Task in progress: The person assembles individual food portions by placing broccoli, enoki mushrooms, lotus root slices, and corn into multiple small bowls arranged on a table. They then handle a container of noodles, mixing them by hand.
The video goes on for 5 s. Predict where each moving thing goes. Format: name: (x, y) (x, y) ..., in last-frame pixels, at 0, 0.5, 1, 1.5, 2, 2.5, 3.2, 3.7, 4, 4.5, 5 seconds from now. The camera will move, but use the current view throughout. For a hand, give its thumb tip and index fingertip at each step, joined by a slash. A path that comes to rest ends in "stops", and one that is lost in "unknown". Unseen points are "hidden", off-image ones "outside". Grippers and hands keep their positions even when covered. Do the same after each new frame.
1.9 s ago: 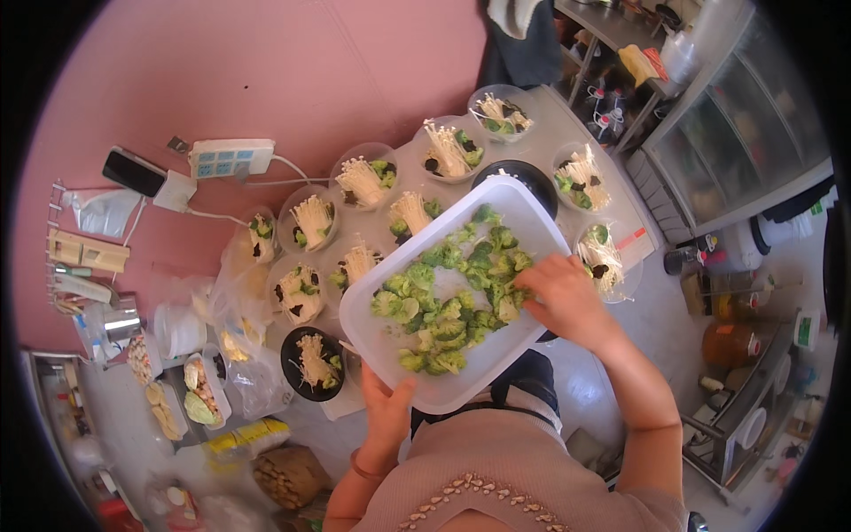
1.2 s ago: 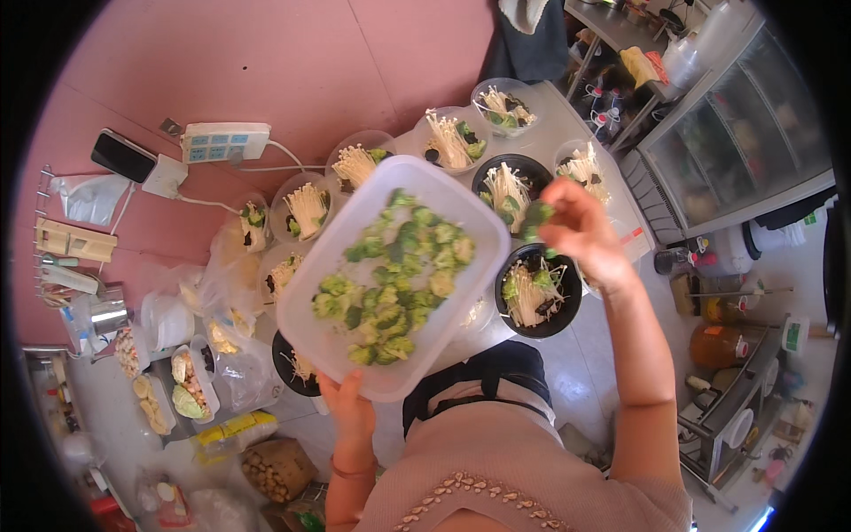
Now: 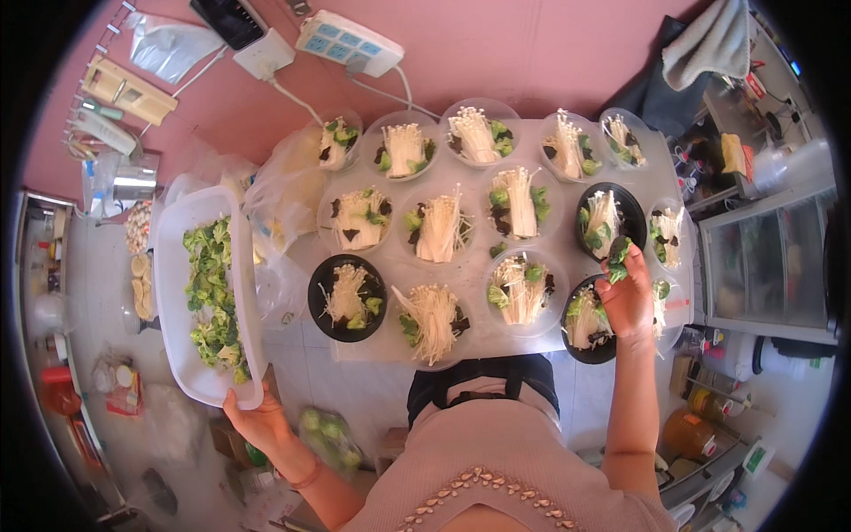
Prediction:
translucent plastic tub of broccoli: (210, 295) (216, 310) (228, 307) (240, 297) (244, 301) (250, 297) (248, 296) (248, 292) (259, 277) (311, 238) (384, 235)
handful of broccoli florets: (617, 259) (530, 232) (556, 270) hidden hidden hidden (529, 263) (589, 286) (601, 291) (520, 298) (574, 340)
left hand: (229, 390)/(227, 375) (233, 399)/(230, 383) (237, 395)/(235, 382) (244, 387)/(240, 371) (247, 388)/(245, 373) (253, 385)/(249, 369) (250, 384)/(245, 368) (250, 384)/(246, 366) (254, 371)/(248, 352) (281, 340)/(275, 317) (331, 337)/(316, 302)
right hand: (631, 258)/(630, 245) (545, 231)/(537, 224) (572, 255)/(560, 249) (500, 263)/(503, 253) (485, 238)/(490, 235) (479, 275)/(499, 268) (533, 275)/(535, 257) (607, 287)/(590, 260) (617, 291)/(609, 273) (526, 310)/(529, 287) (571, 356)/(581, 332)

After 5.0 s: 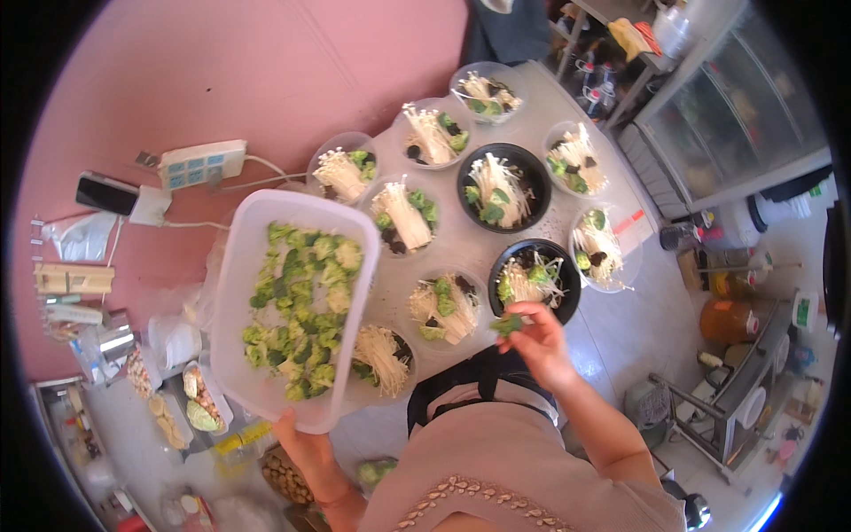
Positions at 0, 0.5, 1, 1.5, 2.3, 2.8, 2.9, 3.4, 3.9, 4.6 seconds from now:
translucent plastic tub of broccoli: (295, 309) (373, 308) (396, 313) (366, 328) (388, 351) (388, 330) (387, 329) (408, 341) (401, 350) (378, 382)
left hand: (288, 410)/(272, 386) (357, 407)/(323, 378) (375, 412)/(336, 381) (342, 424)/(314, 396) (375, 444)/(343, 421) (385, 424)/(346, 402) (387, 420)/(347, 398) (400, 431)/(363, 411) (406, 435)/(367, 418) (397, 467)/(364, 455)
right hand: (511, 339)/(511, 311) (443, 308)/(436, 296) (399, 315)/(396, 312) (512, 322)/(512, 303) (434, 327)/(405, 314) (415, 264)/(398, 256) (408, 278)/(390, 273) (455, 208)/(440, 196) (393, 297)/(376, 289) (316, 221)/(305, 213)

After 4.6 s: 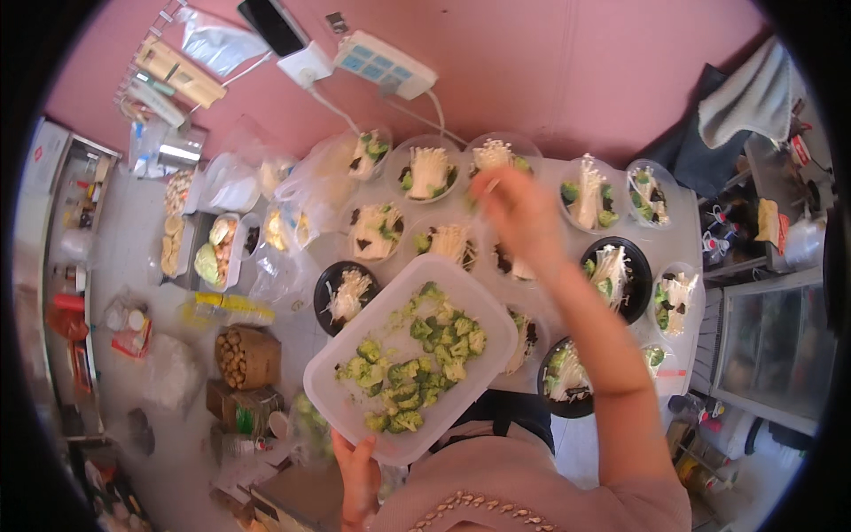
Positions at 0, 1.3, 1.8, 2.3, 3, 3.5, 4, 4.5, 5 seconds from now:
translucent plastic tub of broccoli: (410, 359) (324, 342) (324, 340) (330, 335) (337, 335) (304, 343) (312, 344) (328, 343) (360, 328)
handful of broccoli florets: hidden hidden hidden (369, 315) (461, 245) (476, 244) hidden hidden hidden
left hand: (373, 438)/(348, 407) (282, 399)/(276, 370) (291, 393)/(280, 364) (295, 392)/(285, 362) (298, 397)/(287, 367) (267, 404)/(262, 381) (284, 409)/(272, 386) (282, 406)/(273, 382) (284, 380)/(281, 343)
right hand: (482, 204)/(478, 189) (357, 337)/(350, 321) (350, 320)/(344, 307) (371, 301)/(361, 289) (449, 250)/(454, 242) (462, 221)/(469, 209) (323, 318)/(314, 304) (308, 356)/(306, 347) (429, 389)/(431, 386)

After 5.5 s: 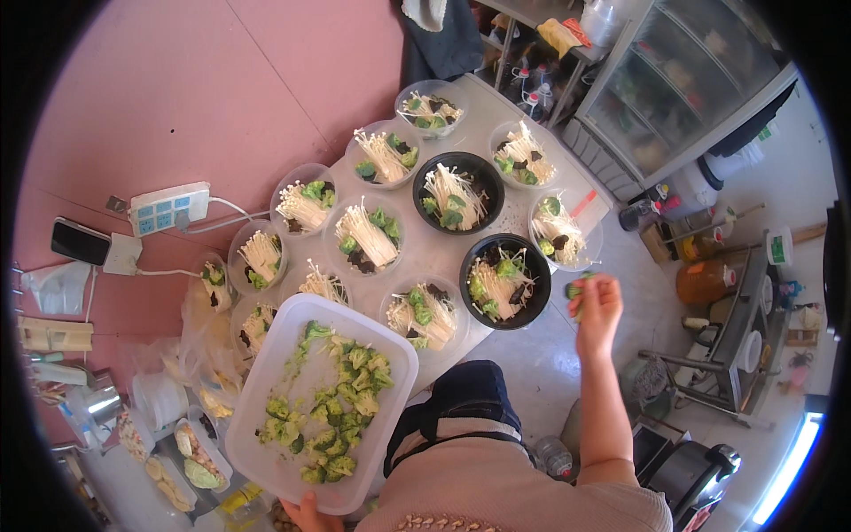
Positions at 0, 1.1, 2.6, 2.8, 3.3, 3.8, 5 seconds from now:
translucent plastic tub of broccoli: (323, 404) (370, 367) (317, 437) (287, 477) (265, 503) (257, 500) (236, 479)
left hand: (311, 490)/(292, 475) (367, 451)/(326, 425) (345, 509)/(314, 495) outside/(305, 528) outside outside (271, 523)/(255, 512)
right hand: (589, 280)/(587, 281) (438, 383)/(411, 378) (338, 416)/(310, 410) (307, 469)/(287, 468) (271, 513)/(257, 508) (271, 493)/(261, 490) (265, 486)/(257, 486)

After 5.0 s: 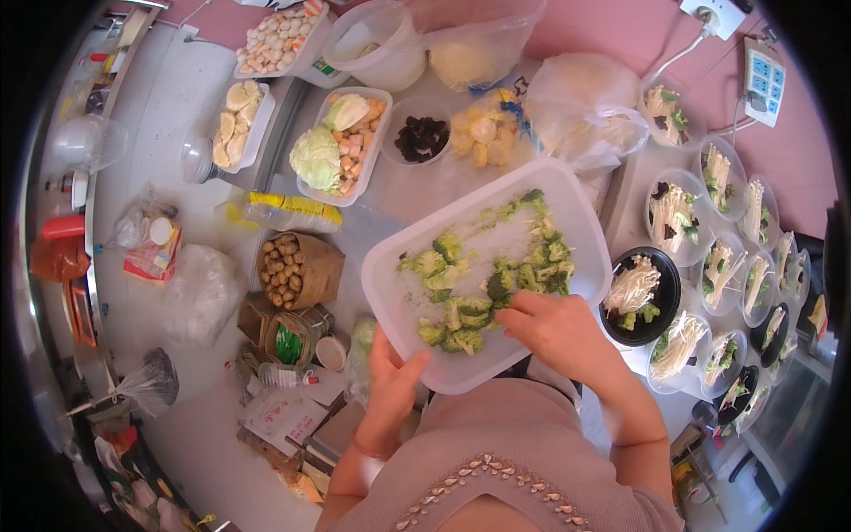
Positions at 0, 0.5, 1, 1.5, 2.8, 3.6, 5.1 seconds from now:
translucent plastic tub of broccoli: (485, 275) (476, 281) (481, 276) (485, 274) (366, 234) (288, 135) (288, 135)
handful of broccoli florets: hidden (553, 313) (671, 316) (660, 335) hidden hidden hidden
left hand: (426, 354)/(400, 309) (422, 357)/(396, 314) (407, 358)/(386, 315) (398, 351)/(380, 312) (339, 315)/(337, 292) (279, 190)/(271, 199) (268, 191)/(270, 183)
right hand: (527, 332)/(518, 323) (539, 309)/(531, 297) (684, 308)/(681, 299) (679, 313)/(671, 311) (372, 245)/(353, 221) (368, 203)/(367, 197) (417, 82)/(418, 56)

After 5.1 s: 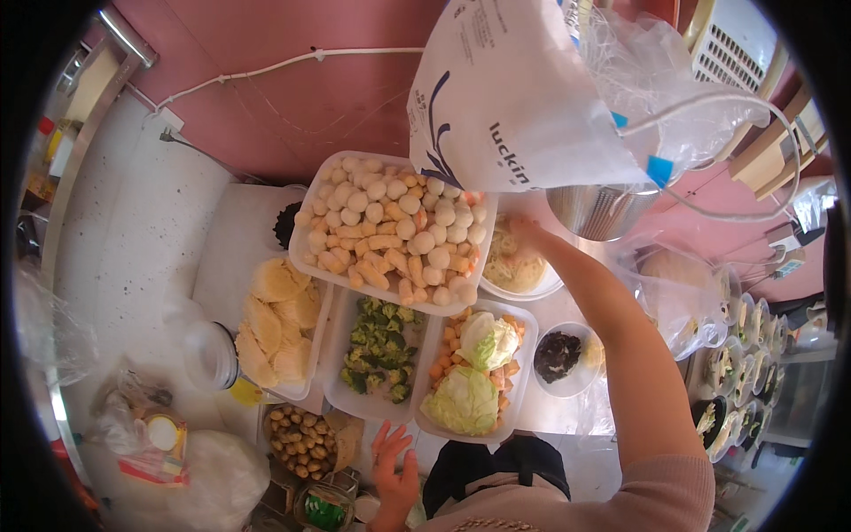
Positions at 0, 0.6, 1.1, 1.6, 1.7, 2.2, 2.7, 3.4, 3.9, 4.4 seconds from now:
stack of lotus root slices: (512, 261) (512, 260) (524, 229) (632, 327) (678, 361) (728, 448) (727, 442) (735, 438) (732, 434) (740, 438)
lotus root slice: hidden hidden hidden (596, 336) (645, 357) (719, 432) (722, 427) (724, 429) (715, 424) (729, 432)
left hand: (413, 453)/(410, 442) (408, 437)/(406, 424) (415, 432)/(416, 418) (584, 352)/(577, 318) (638, 367)/(636, 336) (717, 433)/(720, 424) (721, 425)/(725, 414) (722, 431)/(727, 420) (717, 421)/(718, 415) (730, 435)/(727, 434)
right hand: (514, 266)/(505, 225) (514, 257)/(499, 228) (523, 243)/(522, 207) (623, 334)/(647, 302) (669, 370)/(691, 344) (732, 450)/(737, 443) (734, 441)/(735, 435) (737, 442)/(739, 431) (737, 437)/(737, 425) (747, 441)/(746, 430)

